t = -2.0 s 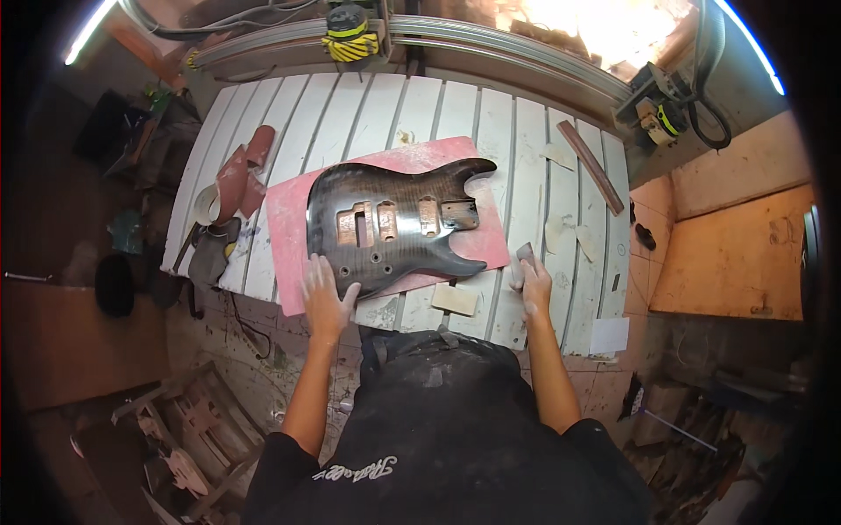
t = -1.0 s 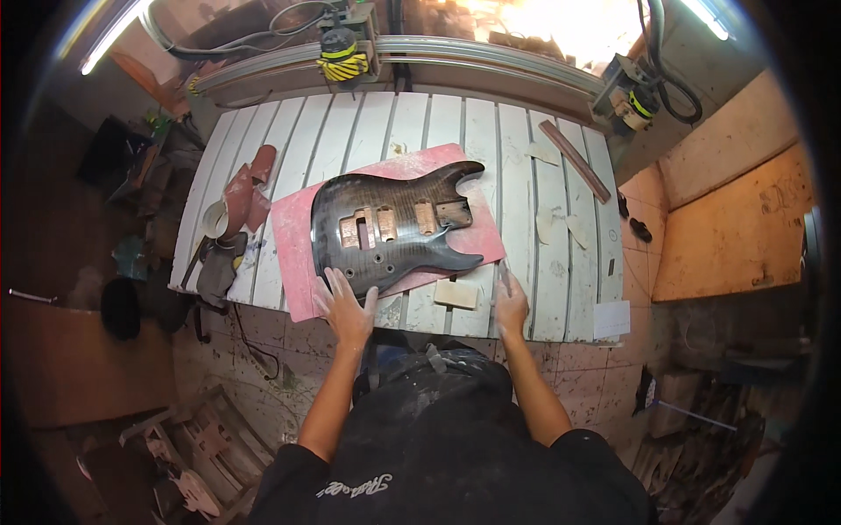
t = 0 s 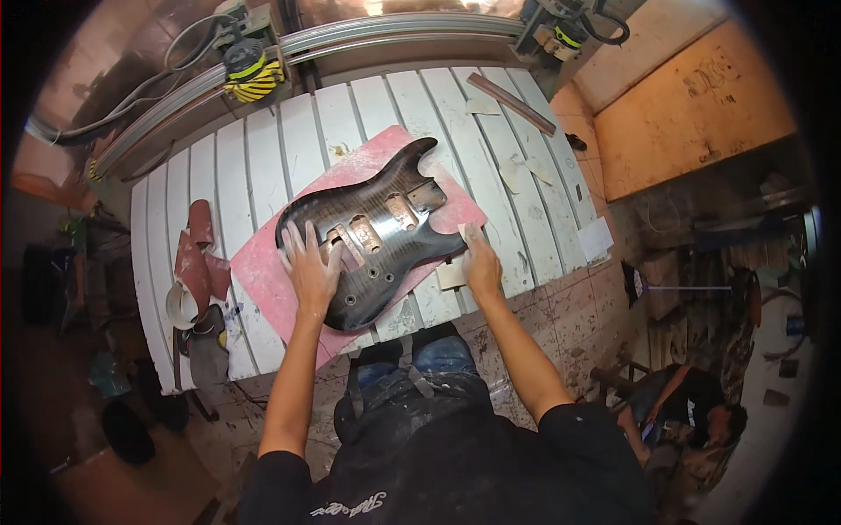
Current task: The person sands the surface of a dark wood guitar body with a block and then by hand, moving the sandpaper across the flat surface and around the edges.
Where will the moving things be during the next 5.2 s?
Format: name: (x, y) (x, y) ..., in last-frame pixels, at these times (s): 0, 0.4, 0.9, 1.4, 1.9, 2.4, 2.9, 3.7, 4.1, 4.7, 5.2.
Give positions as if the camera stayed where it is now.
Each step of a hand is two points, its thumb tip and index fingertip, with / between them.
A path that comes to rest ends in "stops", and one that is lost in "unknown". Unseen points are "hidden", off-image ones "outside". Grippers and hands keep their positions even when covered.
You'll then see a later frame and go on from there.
small folded piece of sandpaper: (468, 234) (457, 239) (447, 251) (463, 236) (451, 251) (463, 238) (451, 251) (460, 245) (458, 239) (448, 246) (456, 240)
left hand: (337, 246)/(302, 225) (346, 207)/(316, 188) stops
right hand: (465, 251)/(460, 228) (460, 259)/(454, 235) (457, 267)/(452, 242) (465, 260)/(462, 230) (454, 272)/(457, 241) (461, 261)/(467, 230) (454, 271)/(459, 242) (457, 265)/(465, 235) (459, 262)/(462, 233) (452, 263)/(450, 239) (452, 257)/(455, 235)

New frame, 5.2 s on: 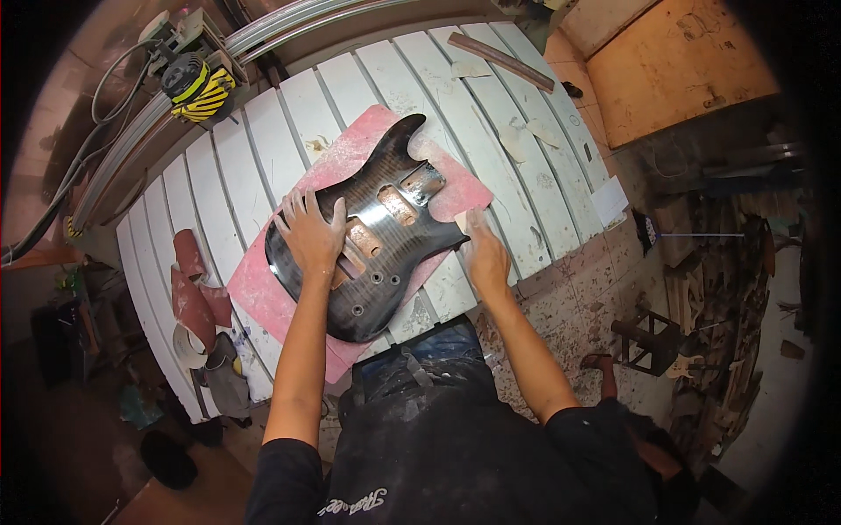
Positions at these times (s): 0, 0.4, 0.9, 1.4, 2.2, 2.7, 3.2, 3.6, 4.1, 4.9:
small folded piece of sandpaper: (465, 220) (486, 218) (451, 234) (424, 218) (421, 220) (427, 233) (431, 228) (436, 235) (433, 219) (436, 229)
right hand: (463, 240)/(463, 215) (480, 235)/(479, 217) (458, 257)/(451, 228) (434, 240)/(429, 211) (433, 246)/(426, 217) (440, 245)/(434, 220) (445, 246)/(435, 222) (449, 249)/(436, 227) (446, 238)/(436, 214) (451, 241)/(438, 222)

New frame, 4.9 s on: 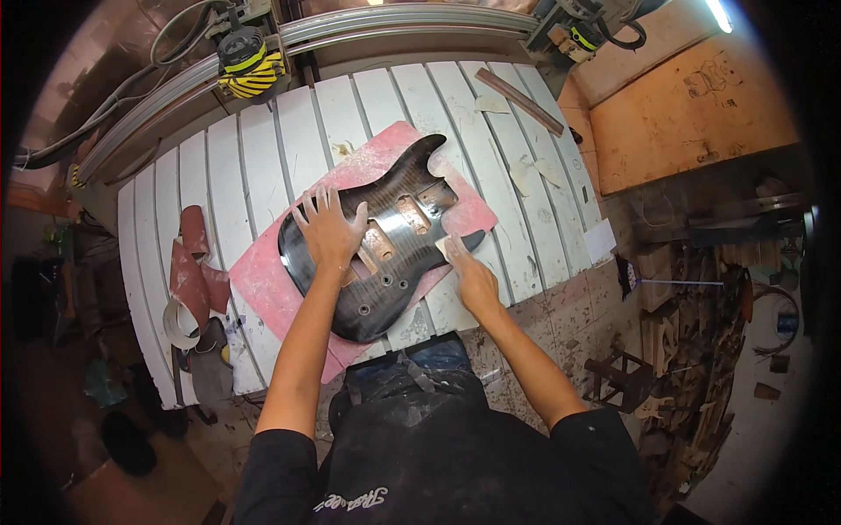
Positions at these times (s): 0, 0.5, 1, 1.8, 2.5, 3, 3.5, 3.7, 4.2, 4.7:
small folded piece of sandpaper: (447, 247) (446, 236) (463, 243) (470, 233) (486, 237) (466, 247) (473, 260) (472, 265) (463, 250) (452, 256)
right hand: (460, 260)/(449, 241) (460, 256)/(447, 231) (467, 253)/(459, 234) (464, 253)/(463, 231) (479, 263)/(479, 235) (458, 265)/(468, 241) (483, 259)/(475, 241) (470, 265)/(466, 250) (461, 263)/(458, 248) (460, 267)/(455, 252)

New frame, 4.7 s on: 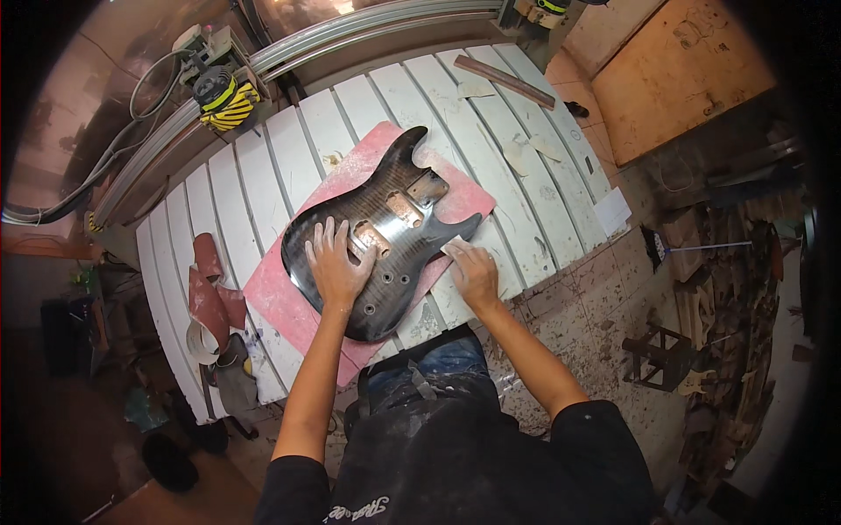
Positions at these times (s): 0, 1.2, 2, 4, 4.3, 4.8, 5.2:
small folded piece of sandpaper: (453, 247) (458, 245) (462, 240) (458, 248) (506, 225) (719, 339) hidden
right hand: (463, 257)/(455, 243) (468, 252)/(459, 242) (464, 256)/(457, 241) (463, 258)/(454, 246) (497, 223)/(511, 213) (670, 307)/(757, 337) unknown

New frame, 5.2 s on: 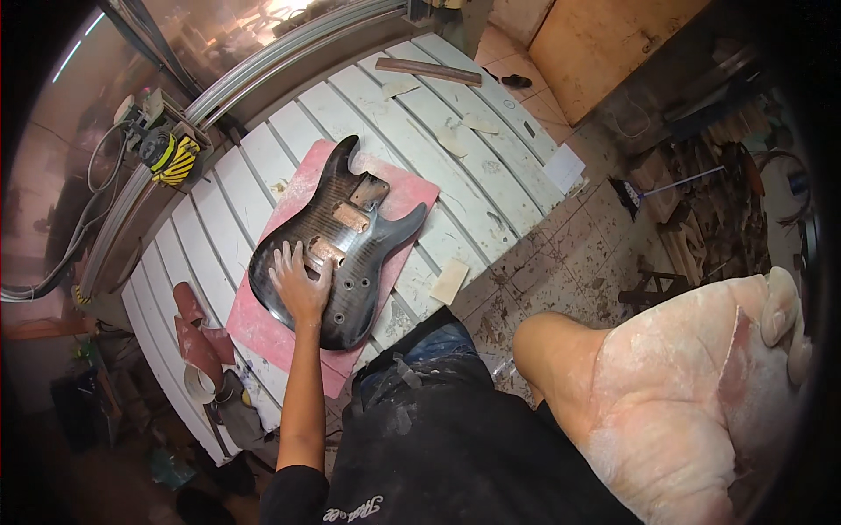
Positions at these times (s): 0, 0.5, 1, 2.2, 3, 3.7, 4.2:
small folded piece of sandpaper: (769, 374) (765, 386) (752, 364) (438, 229) (433, 226) stops
left hand: (328, 262)/(297, 244) (327, 262)/(296, 243) (329, 262)/(297, 244) (346, 205)/(314, 186) (343, 206)/(310, 195) stops

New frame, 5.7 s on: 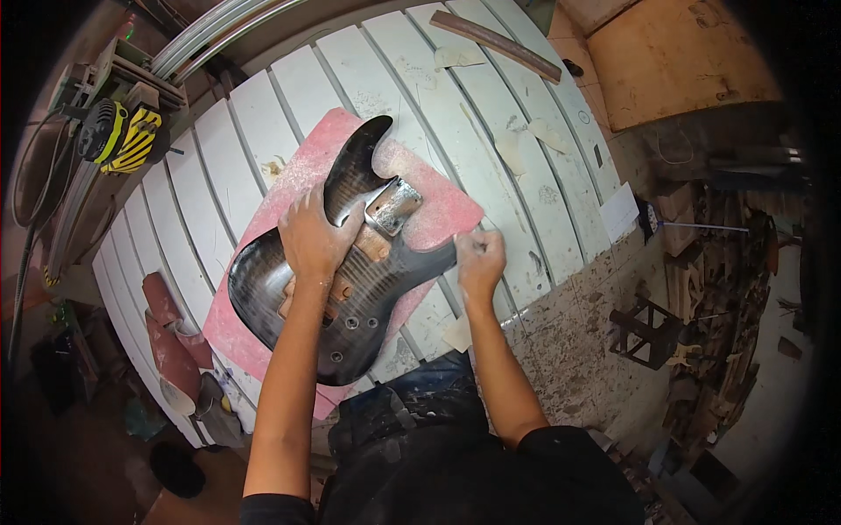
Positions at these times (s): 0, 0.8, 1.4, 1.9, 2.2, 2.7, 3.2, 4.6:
small folded piece of sandpaper: (469, 240) (464, 243) (451, 268) (465, 250) (469, 242) (459, 259) (486, 225) (560, 300)
left hand: (359, 207)/(317, 184) (357, 206)/(316, 184) (358, 207)/(316, 185) (356, 204)/(316, 185) (357, 204)/(317, 185) (357, 203)/(318, 184) (359, 202)/(320, 181) (398, 323)/(349, 293)
right hand: (459, 236)/(468, 241) (456, 238)/(466, 245) (440, 256)/(454, 261) (443, 250)/(458, 259) (450, 237)/(463, 245) (452, 241)/(463, 250) (474, 215)/(484, 222) (575, 275)/(570, 274)

